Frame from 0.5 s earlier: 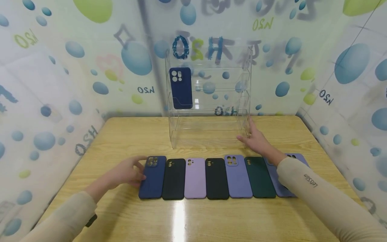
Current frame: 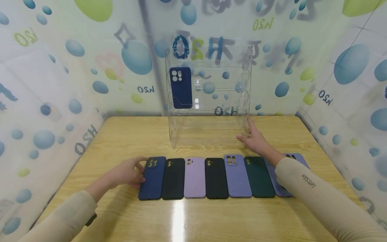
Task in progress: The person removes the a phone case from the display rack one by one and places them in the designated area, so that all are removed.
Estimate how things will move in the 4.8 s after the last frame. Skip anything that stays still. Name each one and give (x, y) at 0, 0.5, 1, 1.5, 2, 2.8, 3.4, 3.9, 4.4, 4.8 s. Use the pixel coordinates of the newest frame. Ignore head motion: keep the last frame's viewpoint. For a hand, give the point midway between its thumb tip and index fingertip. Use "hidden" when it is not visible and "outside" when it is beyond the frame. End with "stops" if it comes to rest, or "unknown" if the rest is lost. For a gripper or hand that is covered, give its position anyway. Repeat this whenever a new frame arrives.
navy blue phone case: (181, 87) (181, 87) (181, 87) (181, 87) (181, 87) (181, 87) (182, 88) (183, 88) (171, 68) (157, 76)
left hand: (142, 170) (142, 170) (146, 156) (154, 107) (164, 80) (173, 76) (171, 78) (174, 79) (158, 61) (142, 69)

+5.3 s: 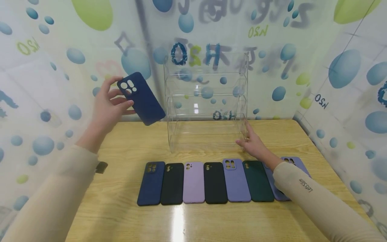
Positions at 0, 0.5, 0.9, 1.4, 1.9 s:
navy blue phone case: (141, 98) (133, 118) (132, 131) (129, 164) (127, 184)
left hand: (125, 90) (118, 107) (119, 119) (123, 149) (122, 168)

